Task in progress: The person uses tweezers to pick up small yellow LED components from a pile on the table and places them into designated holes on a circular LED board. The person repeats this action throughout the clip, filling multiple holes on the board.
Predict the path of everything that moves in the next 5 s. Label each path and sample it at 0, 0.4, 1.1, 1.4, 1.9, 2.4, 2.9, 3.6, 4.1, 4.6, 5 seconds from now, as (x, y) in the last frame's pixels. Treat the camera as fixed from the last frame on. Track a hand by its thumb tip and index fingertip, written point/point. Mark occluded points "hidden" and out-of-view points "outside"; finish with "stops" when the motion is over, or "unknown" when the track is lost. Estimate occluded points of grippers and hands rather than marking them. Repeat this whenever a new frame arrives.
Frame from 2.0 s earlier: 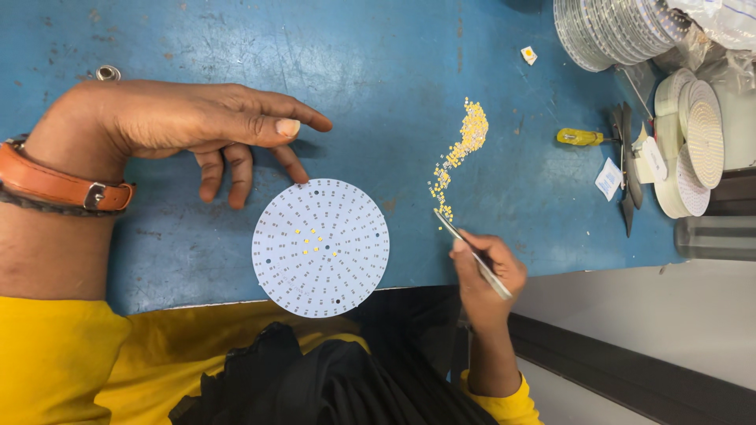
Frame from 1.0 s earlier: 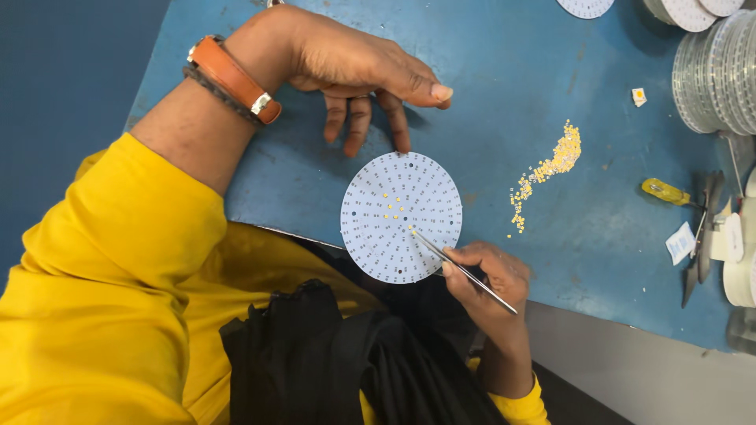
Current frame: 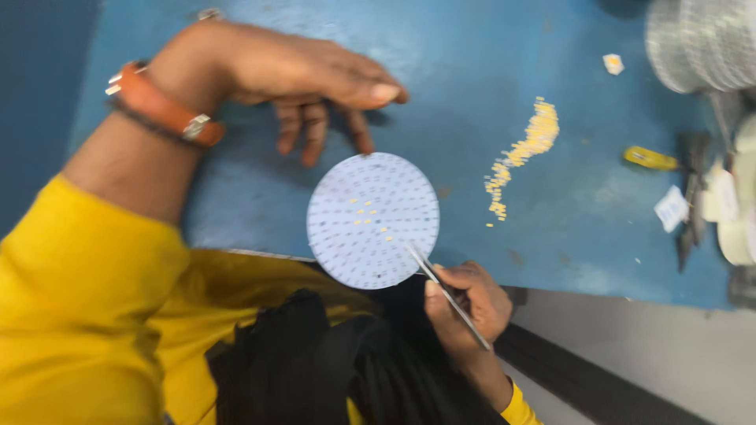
metal tweezers: (449, 297) (524, 286) (524, 283) (520, 287) (432, 302) (433, 306) (528, 278) (520, 279) (518, 279) stops
small yellow LED chip: (489, 224) (489, 224) (489, 224) (487, 234) (395, 251) stops
left hand: (383, 97)/(399, 86) (382, 104)/(396, 94) (376, 107)/(391, 98) (385, 106)/(401, 97) (388, 103)/(398, 88) (383, 108)/(401, 94) (375, 112)/(386, 101) (368, 114)/(386, 102) stops
right hand: (432, 277)/(443, 270) (508, 265)/(516, 260) (508, 263)/(520, 256) (502, 264)/(509, 259) (415, 282)/(426, 278) (423, 285)/(436, 280) (516, 257)/(526, 254) (502, 261)/(514, 256) (500, 262)/(512, 257) stops

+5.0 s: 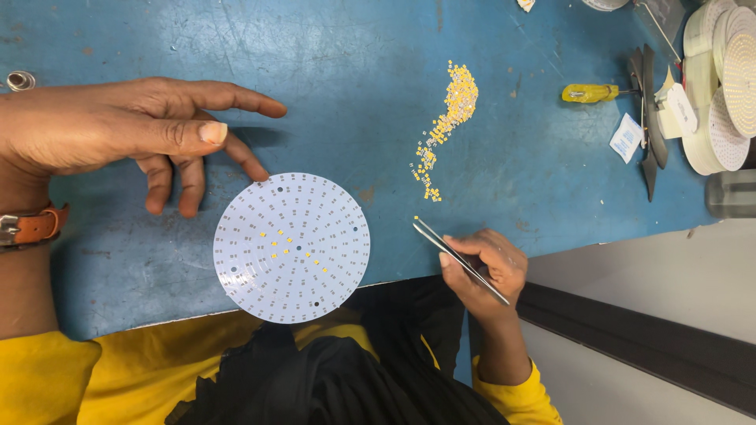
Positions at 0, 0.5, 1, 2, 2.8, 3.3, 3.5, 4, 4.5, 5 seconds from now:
metal tweezers: (462, 262) (464, 261) (396, 284) (494, 243) (490, 243) (488, 241) (489, 248) (456, 231) (385, 272) (391, 258)
round white LED board: (292, 248) (292, 248) (292, 248) (292, 248) (292, 248) (292, 248) (292, 248) (279, 256) stops
small yellow LED chip: (416, 218) (416, 221) (331, 261) (335, 260) (335, 260) (335, 260) (335, 260) hidden hidden hidden
left hand: (226, 137)/(269, 111) (233, 137)/(272, 107) (225, 135)/(274, 105) (238, 137)/(270, 108) (242, 137)/(272, 109) (241, 141)/(274, 107) (227, 142)/(275, 110) (216, 151)/(284, 110) (239, 142)/(290, 115) (241, 149)/(290, 118)
right hand: (440, 251)/(449, 238) (443, 252)/(452, 240) (371, 287)/(374, 267) (474, 229)/(480, 222) (468, 233)/(475, 221) (468, 234)/(473, 220) (470, 242)/(468, 232) (450, 230)/(445, 230) (363, 268)/(365, 255) (370, 263)/(369, 246)

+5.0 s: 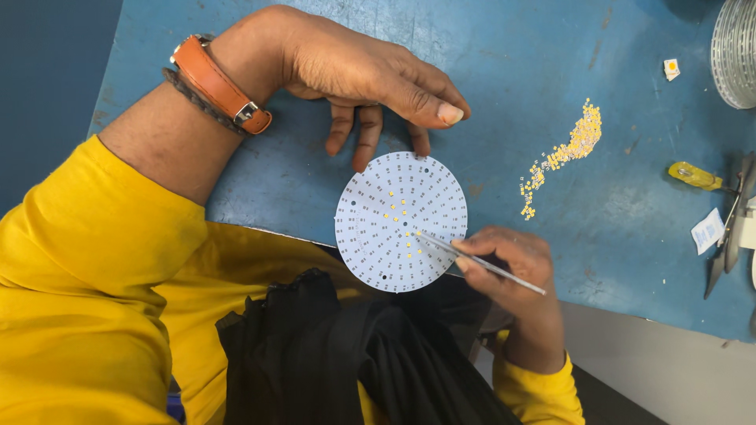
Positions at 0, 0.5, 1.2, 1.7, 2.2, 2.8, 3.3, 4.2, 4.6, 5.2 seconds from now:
metal tweezers: (482, 263) (479, 256) (558, 271) (550, 272) (547, 268) (582, 263) (550, 265) (528, 251) (572, 251) (560, 252)
left hand: (449, 121)/(452, 106) (448, 125)/(452, 106) (442, 124)/(452, 115) (435, 128)/(450, 118) (435, 127)/(450, 117) (431, 131)/(445, 118) (447, 130)/(461, 114) stops
right hand: (460, 261)/(464, 245) (456, 258)/(462, 239) (536, 257)/(541, 249) (531, 252)/(542, 247) (528, 256)/(539, 244) (602, 275)/(590, 270) (536, 267)/(533, 256) (502, 243)/(510, 229) (548, 235)/(557, 226) (540, 238)/(548, 228)

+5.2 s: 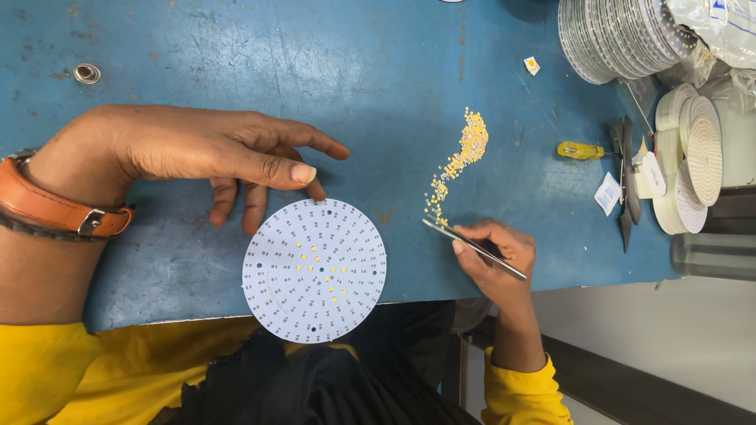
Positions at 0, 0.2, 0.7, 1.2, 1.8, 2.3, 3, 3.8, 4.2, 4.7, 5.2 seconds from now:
metal tweezers: (476, 248) (477, 244) (478, 246) (420, 280) (479, 241) (473, 247) (472, 240) (432, 282) (483, 235) (474, 245) (470, 243)
right hand: (456, 239)/(461, 228) (457, 238)/(461, 225) (456, 242)/(457, 229) (396, 284)/(397, 268) (459, 232)/(463, 223) (452, 237)/(459, 228) (450, 236)/(454, 224) (412, 283)/(413, 267) (460, 226)/(467, 215) (453, 240)/(458, 227) (451, 240)/(455, 226)

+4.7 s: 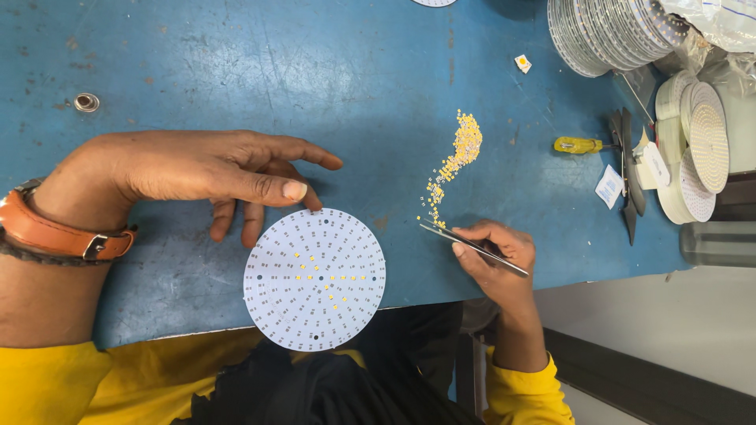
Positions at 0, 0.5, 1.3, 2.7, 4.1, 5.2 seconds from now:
metal tweezers: (475, 248) (471, 246) (441, 276) (478, 238) (469, 255) (511, 227)
right hand: (454, 243)/(457, 231) (452, 244)/(455, 230) (422, 285)/(419, 268) (458, 235)/(464, 222) (449, 251)/(450, 237) (529, 226)/(515, 235)

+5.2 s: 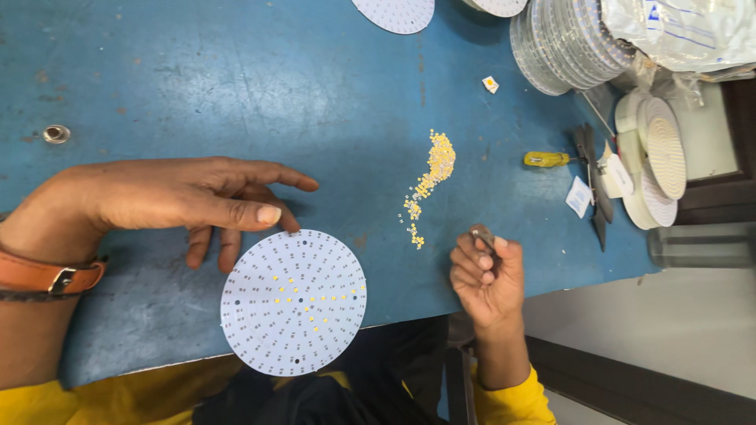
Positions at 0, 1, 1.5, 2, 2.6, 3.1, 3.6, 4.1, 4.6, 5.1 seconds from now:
metal tweezers: (486, 242) (426, 300) (465, 249) (465, 249) (489, 252) (466, 276) (428, 305) (466, 249) stops
right hand: (502, 241)/(489, 249) (407, 306)/(403, 288) (444, 242)/(446, 232) (443, 241)/(446, 231) (482, 245)/(475, 245) (459, 277)/(452, 276) (404, 311)/(406, 296) (445, 247)/(448, 235) stops

